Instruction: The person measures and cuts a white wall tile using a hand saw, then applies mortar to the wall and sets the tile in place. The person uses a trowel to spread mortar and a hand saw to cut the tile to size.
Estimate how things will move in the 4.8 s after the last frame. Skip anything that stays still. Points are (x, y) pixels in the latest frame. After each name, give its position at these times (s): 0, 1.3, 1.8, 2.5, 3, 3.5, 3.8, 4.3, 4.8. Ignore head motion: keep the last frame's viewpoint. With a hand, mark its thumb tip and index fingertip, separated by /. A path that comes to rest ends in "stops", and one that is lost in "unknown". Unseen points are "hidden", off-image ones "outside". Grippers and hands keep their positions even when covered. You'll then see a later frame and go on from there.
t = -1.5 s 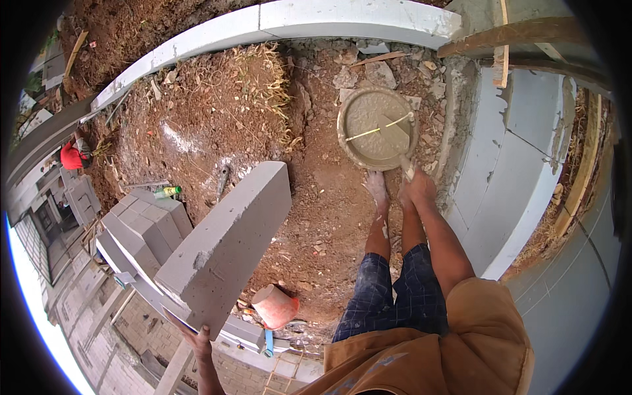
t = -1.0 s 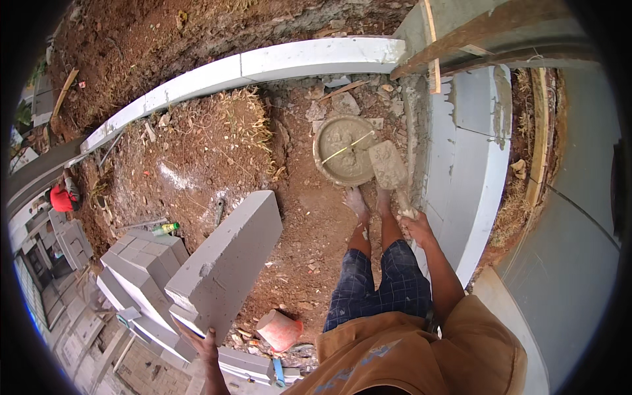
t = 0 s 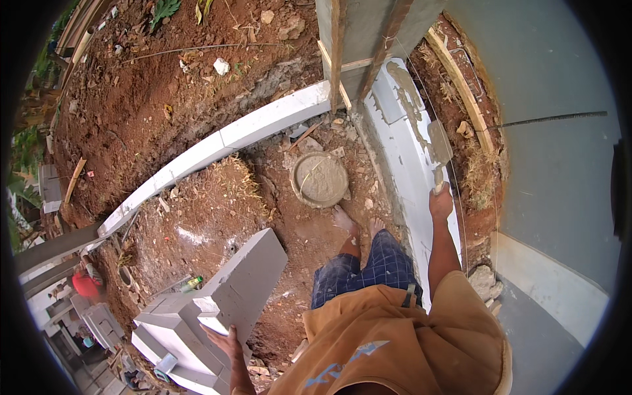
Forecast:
mortar trowel: (439, 150) (323, 181) (386, 183) (452, 225) (449, 181) (444, 178) (335, 181) (345, 193) (456, 241)
left hand: (233, 326)/(201, 324) (232, 328)/(198, 326) (236, 322)/(201, 316) (227, 318)/(196, 312) (227, 317)/(195, 312) (233, 320)/(200, 315) (234, 327)/(198, 324) (232, 325)/(197, 320) (219, 315)/(193, 306)
right hand: (433, 190)/(442, 185) (329, 191)/(332, 189) (400, 225)/(402, 218) (444, 263)/(452, 256) (439, 222)/(448, 216) (437, 219)/(449, 212) (352, 203)/(359, 193) (358, 220)/(362, 217) (448, 277)/(458, 269)

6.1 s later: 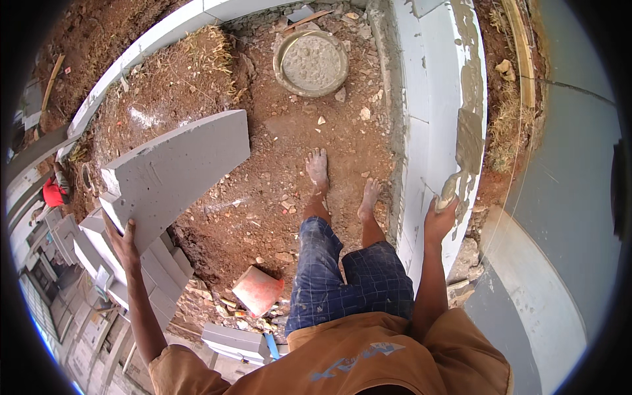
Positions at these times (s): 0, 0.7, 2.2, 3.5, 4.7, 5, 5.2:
white notched concrete block: (176, 173) (175, 175) (185, 163) (183, 168) (175, 174) (173, 173) (169, 171)
mortar trowel: (466, 148) (326, 79) (449, 249) (475, 170) (486, 61) (478, 57) (481, 63)
left hand: (130, 219)/(104, 206) (131, 233)/(100, 223) (127, 201)/(98, 192) (138, 202)/(105, 195) (149, 211)/(111, 204) (152, 218)/(112, 211) (153, 222)/(112, 215)
right hand: (435, 196)/(450, 193) (331, 109)/(340, 105) (431, 279)/(440, 276) (446, 214)/(458, 212) (463, 101)/(478, 100) (462, 102)/(477, 101) (463, 111)/(479, 111)

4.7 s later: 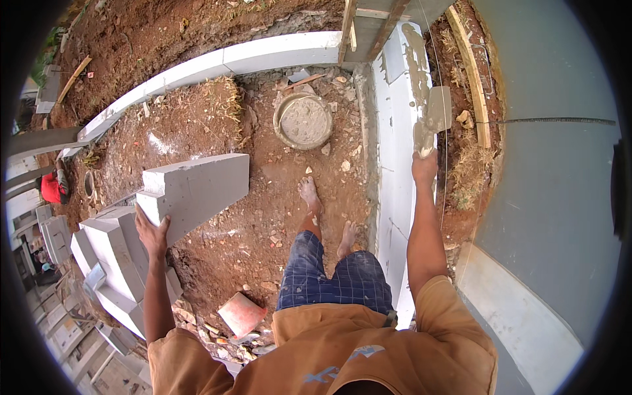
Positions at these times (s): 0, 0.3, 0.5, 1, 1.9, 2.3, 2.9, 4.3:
white notched concrete block: (194, 193) (193, 191) (191, 188) (184, 185) (180, 193) (170, 201) (168, 206) (182, 208)
mortar trowel: (436, 117) (432, 118) (435, 125) (415, 112) (335, 129) (219, 104) (187, 163) (315, 127)
left hand: (168, 216)/(135, 204) (171, 222)/(136, 209) (171, 224)/(136, 211) (177, 228)/(141, 216) (178, 229)/(145, 228) (183, 225)/(148, 228) (187, 227)/(158, 230) (203, 236)/(171, 231)
right hand: (416, 151)/(430, 149) (414, 152)/(428, 150) (414, 158)/(429, 157) (390, 149)/(403, 143) (347, 139)/(349, 133) (221, 99)/(212, 85) (158, 160)/(144, 166) (321, 153)/(323, 135)

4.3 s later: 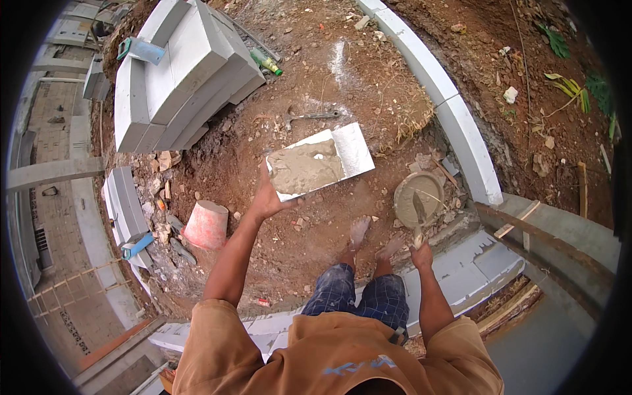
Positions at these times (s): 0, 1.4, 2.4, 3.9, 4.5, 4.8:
white notched concrete block: (318, 163) (346, 147) (473, 378) (486, 309) (481, 306) (482, 306)
right hand: (409, 248)/(422, 240) (363, 198)/(407, 194) (467, 394)/outside (490, 309)/(511, 311) (489, 307)/(509, 309) (471, 343)/(462, 338)

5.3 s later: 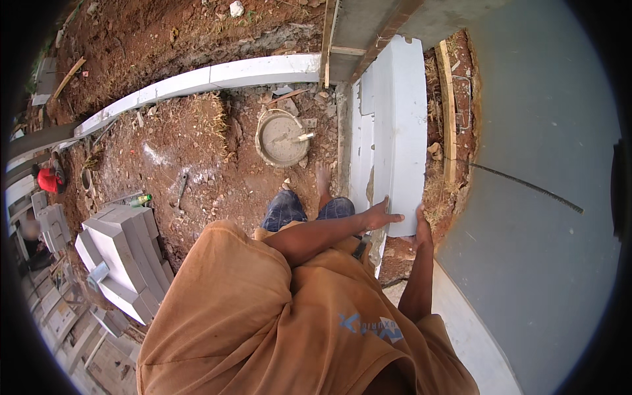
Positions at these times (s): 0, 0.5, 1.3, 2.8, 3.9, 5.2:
left hand: (404, 218)/(389, 199) (400, 214)/(389, 202) (401, 195)/(383, 181) (406, 140)/(384, 114) (403, 123)/(416, 95) (409, 121)/(421, 94)
right hand: (422, 204)/(406, 210) (421, 210)/(409, 215) (416, 210)/(409, 212) (408, 211)/(409, 209) (411, 209)/(405, 206) (384, 214)/(401, 210)

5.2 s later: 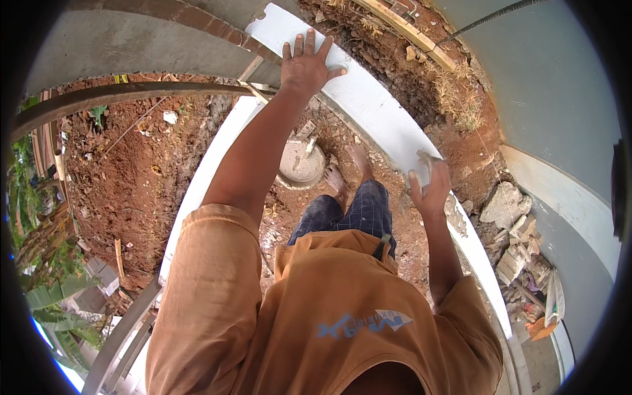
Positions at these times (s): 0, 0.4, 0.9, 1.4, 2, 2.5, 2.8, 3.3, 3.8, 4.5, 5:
white notched concrete block: (355, 94) (385, 123) (403, 117) (366, 100) (351, 101) (351, 97) (347, 83) stops
right hand: (403, 173)/(419, 153) (408, 182)/(434, 166) (407, 170)/(416, 156) (411, 170)/(421, 160) (455, 200)/(447, 188) (450, 171)/(437, 164) (405, 210)/(408, 207) (330, 167)/(331, 159) (321, 149)/(321, 145) (344, 148)/(340, 141) (345, 164)/(346, 153)

